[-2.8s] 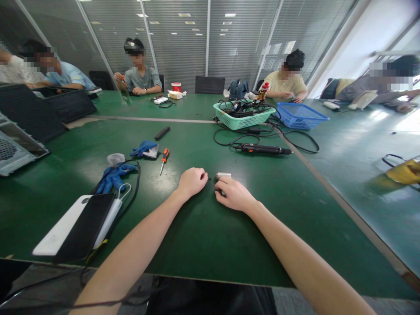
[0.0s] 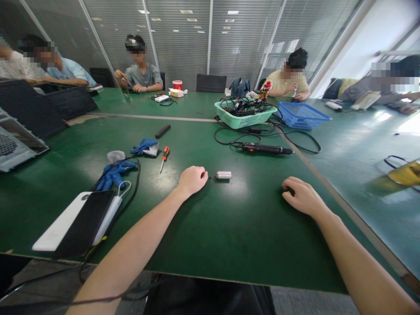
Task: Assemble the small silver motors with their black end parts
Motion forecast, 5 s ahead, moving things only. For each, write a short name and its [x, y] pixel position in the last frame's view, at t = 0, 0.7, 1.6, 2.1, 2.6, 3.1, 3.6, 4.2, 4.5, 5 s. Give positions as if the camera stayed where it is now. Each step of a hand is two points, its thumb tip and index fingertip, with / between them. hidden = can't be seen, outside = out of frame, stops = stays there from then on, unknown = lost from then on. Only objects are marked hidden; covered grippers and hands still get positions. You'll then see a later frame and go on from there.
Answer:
small silver motor with dark slots: [291, 191] [304, 190] stops
small silver motor: [224, 175] [222, 175] [222, 178] [222, 179] [222, 179] [222, 179] [222, 179] [222, 179] [219, 180] [236, 178]
right hand: [287, 193]/[286, 193] [227, 181]/[220, 172] [220, 182]/[218, 176] [220, 182]/[217, 175] [220, 183]/[216, 175] [221, 182]/[216, 175] [220, 183]/[216, 175] [219, 182]/[215, 174] [214, 183]/[212, 177] [211, 179]/[211, 178]

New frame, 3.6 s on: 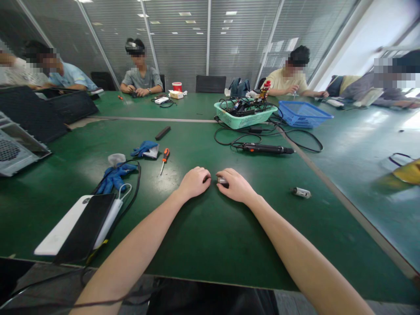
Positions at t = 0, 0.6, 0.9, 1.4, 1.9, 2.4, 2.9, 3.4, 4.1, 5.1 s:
small silver motor with dark slots: [302, 192] [302, 192] [302, 192] [302, 192] [302, 192] [302, 192] [302, 192] [302, 192] [302, 192] [273, 184]
small silver motor: [222, 180] [222, 181] [219, 182] [236, 179] [253, 177] [269, 174] [277, 174] [277, 175] [279, 174] [265, 179]
right hand: [220, 185]/[216, 177] [219, 184]/[215, 176] [214, 185]/[212, 179] [211, 181]/[211, 180] [222, 181]/[221, 181] [265, 176]/[265, 176] [272, 176]/[273, 176] [272, 176]/[273, 176] [274, 175]/[274, 171] [265, 184]/[264, 175]

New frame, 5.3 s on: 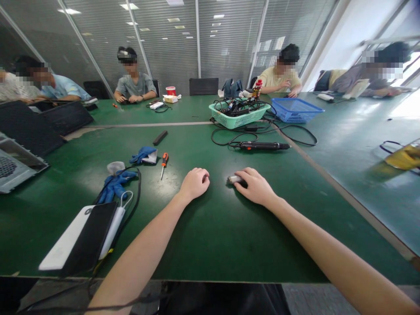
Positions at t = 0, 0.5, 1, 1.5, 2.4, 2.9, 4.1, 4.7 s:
small silver motor with dark slots: [243, 184] [227, 183] [227, 186] [226, 188] [229, 192] [230, 192] [224, 194] [226, 194]
small silver motor: [235, 179] [217, 182] [221, 180] stops
left hand: [206, 179]/[208, 179] [213, 187]/[215, 181] [217, 186]/[219, 179] [217, 185]/[218, 177] [216, 184]/[217, 176] [215, 184]/[217, 175] [210, 178]/[211, 180] [210, 178]/[211, 180]
right hand: [238, 184]/[234, 176] [224, 190]/[221, 176] [230, 194]/[226, 188] [228, 197]/[225, 189] [229, 199]/[227, 194] [228, 200]/[226, 192] [221, 197]/[218, 197] [221, 197]/[219, 197]

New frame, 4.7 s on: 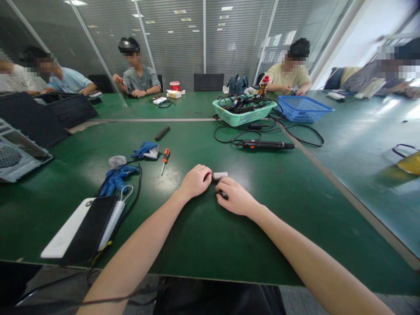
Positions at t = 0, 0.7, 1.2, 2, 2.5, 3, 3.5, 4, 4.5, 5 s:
left hand: [210, 176]/[211, 178] [210, 176]/[211, 178] [210, 176]/[211, 178] [210, 176]/[211, 179] [210, 176]/[211, 178] [210, 176]/[211, 178] [210, 176]/[211, 178] [208, 175]/[209, 177] [212, 183]/[212, 184] [217, 195]/[216, 191]

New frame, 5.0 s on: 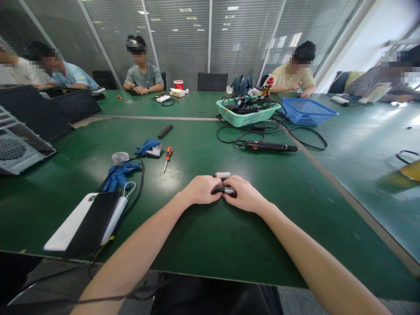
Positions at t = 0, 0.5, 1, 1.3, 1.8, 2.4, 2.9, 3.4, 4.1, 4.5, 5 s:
left hand: [220, 194]/[219, 190] [219, 192]/[218, 190] [215, 182]/[215, 172] [219, 179]/[219, 173] [218, 178]/[218, 166] [222, 193]/[222, 189] [222, 192]/[222, 188] [222, 192]/[222, 189] [221, 191]/[220, 189] [221, 191]/[221, 189] [217, 190]/[217, 188]
right hand: [228, 195]/[223, 188] [229, 195]/[225, 188] [233, 195]/[230, 188] [234, 193]/[231, 189] [234, 193]/[231, 188] [234, 194]/[234, 190] [228, 193]/[224, 188] stops

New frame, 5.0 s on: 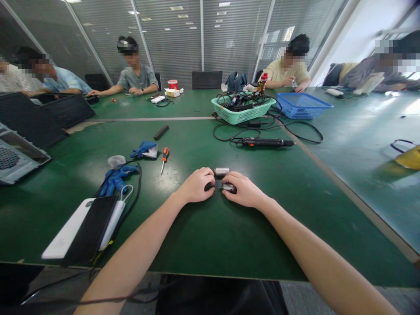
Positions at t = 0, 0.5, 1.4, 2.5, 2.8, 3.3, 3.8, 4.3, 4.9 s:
small silver motor with dark slots: [229, 187] [230, 187] [229, 188] [230, 186] [229, 186] [227, 187] [224, 188] [266, 186] [302, 185]
left hand: [213, 189]/[214, 187] [213, 191]/[214, 188] [214, 192]/[214, 188] [208, 180]/[209, 180] [204, 176]/[205, 177] stops
right hand: [226, 192]/[223, 186] [227, 192]/[223, 187] [227, 193]/[222, 185] [228, 187]/[226, 181] [224, 189]/[220, 181] [213, 192]/[211, 189] [222, 189]/[219, 190] [260, 188]/[259, 186] [292, 186]/[293, 185]

